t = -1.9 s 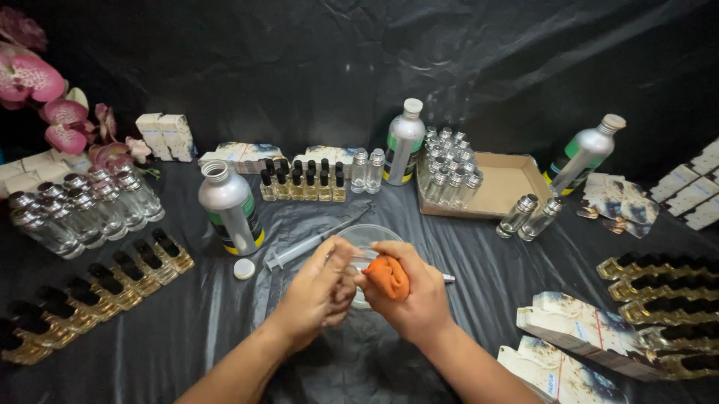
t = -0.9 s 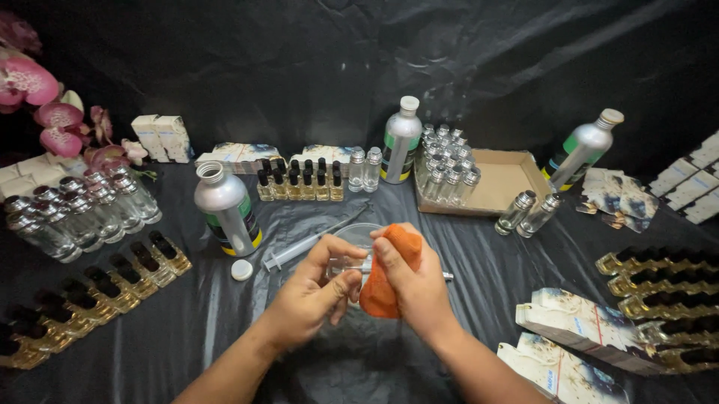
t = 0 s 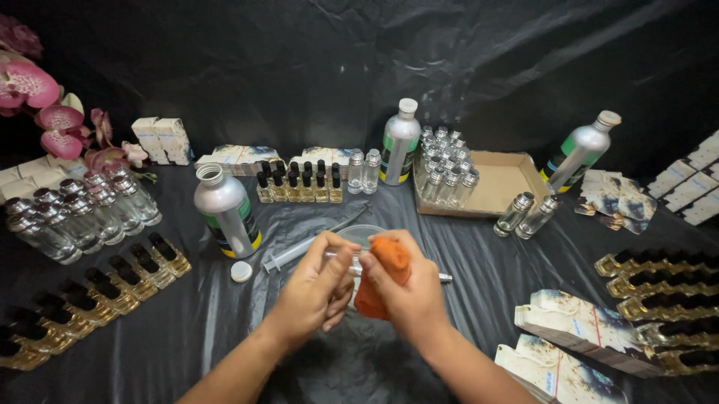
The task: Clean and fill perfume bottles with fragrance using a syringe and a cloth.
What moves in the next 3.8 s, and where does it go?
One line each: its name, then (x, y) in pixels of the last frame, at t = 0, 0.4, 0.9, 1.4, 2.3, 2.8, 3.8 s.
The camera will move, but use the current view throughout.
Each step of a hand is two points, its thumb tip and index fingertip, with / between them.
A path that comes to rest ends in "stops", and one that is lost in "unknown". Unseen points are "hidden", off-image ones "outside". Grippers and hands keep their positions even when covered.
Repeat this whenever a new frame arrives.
orange cloth: (382, 275) (389, 270) (385, 279) (386, 273) (384, 265) (362, 278) (374, 280)
clear glass perfume bottle: (347, 260) (350, 266) (344, 266) (343, 266) (329, 252) (327, 256) (338, 261)
left hand: (349, 251)/(356, 258) (361, 280)/(364, 261) (362, 278)/(359, 258) (355, 272)/(359, 259) (351, 265)/(328, 245) (348, 260)/(326, 247) (346, 257)/(344, 260)
right hand: (365, 259)/(373, 248) (381, 241)/(378, 238) (374, 253)/(372, 244) (369, 266)/(373, 245) (363, 275)/(383, 224) (339, 306)/(359, 237) (352, 277)/(365, 245)

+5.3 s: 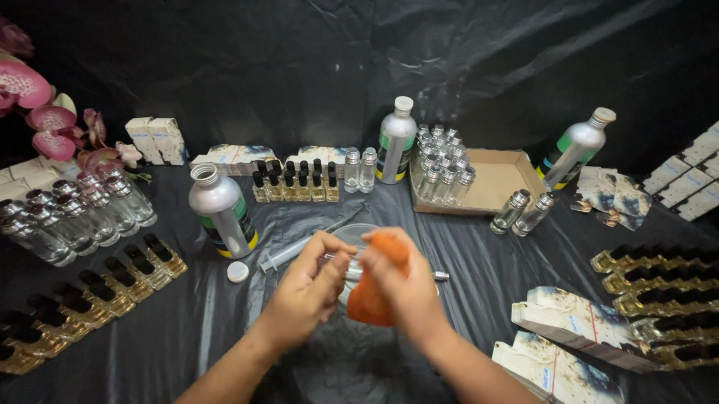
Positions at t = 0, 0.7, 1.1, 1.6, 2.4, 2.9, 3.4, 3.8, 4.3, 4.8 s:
orange cloth: (375, 281) (377, 279) (379, 277) (375, 285) (377, 282) (392, 278) (388, 276) (391, 279) (330, 355) (318, 373)
clear glass perfume bottle: (346, 265) (347, 267) (347, 266) (344, 272) (347, 270) (356, 281) (356, 282) (343, 283) (301, 240) (306, 243)
left hand: (344, 258)/(352, 260) (342, 255)/(351, 260) (348, 273)/(356, 256) (338, 251)/(342, 276) (346, 262)/(355, 261) (367, 299)/(372, 268) (367, 301)/(369, 274) (364, 302)/(359, 268) (311, 241)/(302, 229) (319, 246)/(308, 235)
right hand: (365, 254)/(365, 243) (372, 252)/(367, 242) (382, 243)/(367, 242) (347, 290)/(364, 253) (366, 255)/(362, 250) (405, 230)/(364, 252) (391, 243)/(368, 246) (396, 240)/(369, 246) (313, 360)/(328, 325) (303, 383)/(328, 353)

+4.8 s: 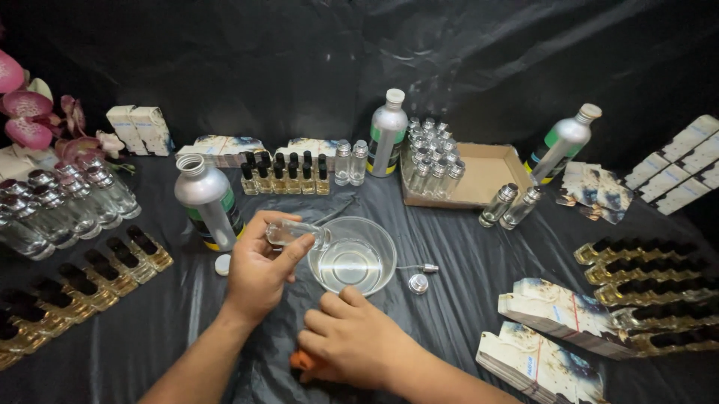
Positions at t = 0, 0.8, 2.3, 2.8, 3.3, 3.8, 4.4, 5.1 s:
orange cloth: (309, 364) (345, 341) stops
clear glass perfume bottle: (297, 235) (296, 245) (319, 259) (333, 271) (339, 287) (352, 283) (338, 265) (347, 272)
silver spray pump with tube: (428, 268) (430, 268) (380, 253) (366, 266) (366, 282) (380, 275) (365, 251) hidden
silver bottle cap: (418, 283) (418, 283) hidden hidden hidden hidden (416, 280) (376, 260)
left hand: (310, 237)/(299, 226) (317, 244)/(304, 239) (345, 264)/(333, 242) (354, 289)/(348, 259) (363, 306)/(353, 280) (371, 298)/(368, 273) (351, 277)/(345, 251) (357, 286)/(351, 261)
right hand: (293, 374)/(319, 344) (434, 276)/(425, 262) (388, 249)/(379, 242) (367, 275)/(362, 261) (374, 270)/(384, 288) (384, 256)/(404, 290) (412, 291)/(410, 279) (374, 271)/(366, 250)

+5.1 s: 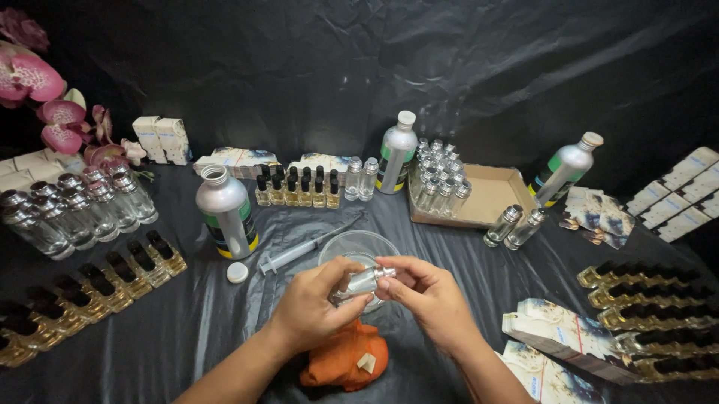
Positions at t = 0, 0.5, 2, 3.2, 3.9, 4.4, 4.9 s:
clear glass perfume bottle: (357, 284) (448, 218) (464, 159) stops
silver bottle cap: (385, 274) (493, 211) (467, 150) stops
clear glass perfume bottle: (522, 231) (522, 231) (522, 231) (467, 256) (364, 275) (336, 250) (363, 274)
silver bottle cap: (537, 215) hidden hidden (514, 244) (433, 270) (422, 298) (421, 310)
silver spray pump with tube: hidden hidden hidden hidden (395, 271) (367, 243) (398, 269)
left hand: (365, 298)/(359, 274) (365, 297)/(363, 257) (354, 278)/(357, 259) (357, 280)/(360, 265) (357, 277)/(357, 266) (333, 248)/(334, 247) (365, 285)/(363, 264)
right hand: (381, 284)/(374, 264) (469, 224)/(481, 198) (477, 161)/(484, 144) (484, 257)/(492, 243) (415, 253)/(426, 281) (409, 318)/(421, 295) (423, 255)/(422, 277)

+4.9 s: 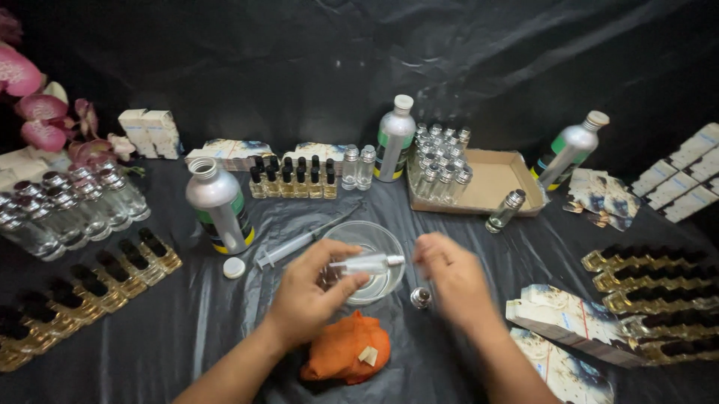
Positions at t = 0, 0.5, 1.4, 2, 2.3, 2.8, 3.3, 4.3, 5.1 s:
clear glass perfume bottle: (359, 266) (365, 274) (336, 240) (338, 244) (339, 243) (379, 267) (393, 257) stops
silver spray pump with tube: (394, 260) (396, 271) (443, 257) (427, 272) (421, 279) hidden hidden hidden hidden
clear plastic syringe: (286, 248) (286, 248) (286, 248) (286, 248) (286, 248) (286, 248) (296, 245) (205, 193) (128, 115)
left hand: (361, 277)/(359, 256) (351, 260)/(352, 272) (330, 241)/(331, 237) (332, 247)/(334, 235) (335, 254)/(336, 231) (373, 285)/(370, 260) (306, 253)/(294, 238) (214, 195)/(201, 193) (129, 107)/(88, 73)
right hand: (420, 245)/(420, 266) (391, 267)/(392, 276) (437, 260)/(441, 252) (422, 283)/(422, 270) (417, 261)/(419, 252) (375, 280)/(373, 250) (382, 269)/(385, 239) stops

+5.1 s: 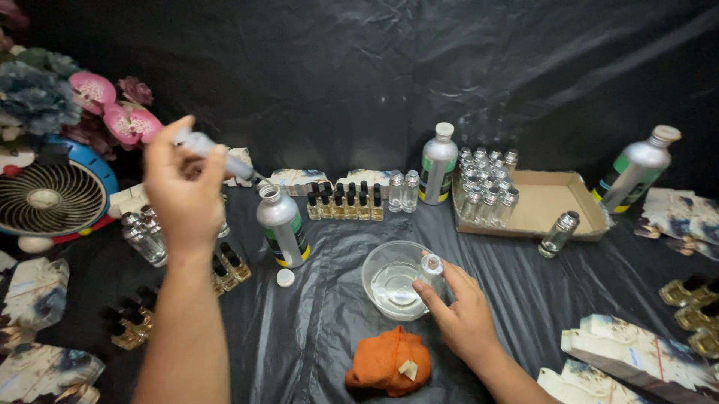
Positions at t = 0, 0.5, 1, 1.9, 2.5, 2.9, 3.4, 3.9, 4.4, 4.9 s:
clear glass perfume bottle: (429, 274) (432, 271) (431, 272) (431, 273) (432, 273) (432, 271) (433, 272) (432, 271) (424, 248) (413, 241)
clear plastic syringe: (217, 155) (235, 159) (241, 155) (241, 157) (238, 141) (214, 138) (208, 140) (151, 137) (269, 148) (301, 156)
left hand: (218, 149)/(194, 127) (217, 146)/(234, 135) (225, 132)/(244, 117) (215, 130)/(248, 140) (256, 141)/(229, 128) (238, 141)/(216, 132) (231, 136)/(207, 136) (172, 128)/(136, 134) (278, 141)/(259, 139) (318, 153)/(297, 146)
right hand: (420, 287)/(424, 256) (420, 284)/(422, 264) (421, 282)/(424, 255) (420, 283)/(424, 257) (421, 283)/(422, 261) (421, 281)/(424, 262) (422, 281)/(422, 263) (422, 281)/(425, 259) (414, 259)/(417, 244) (403, 253)/(405, 252)

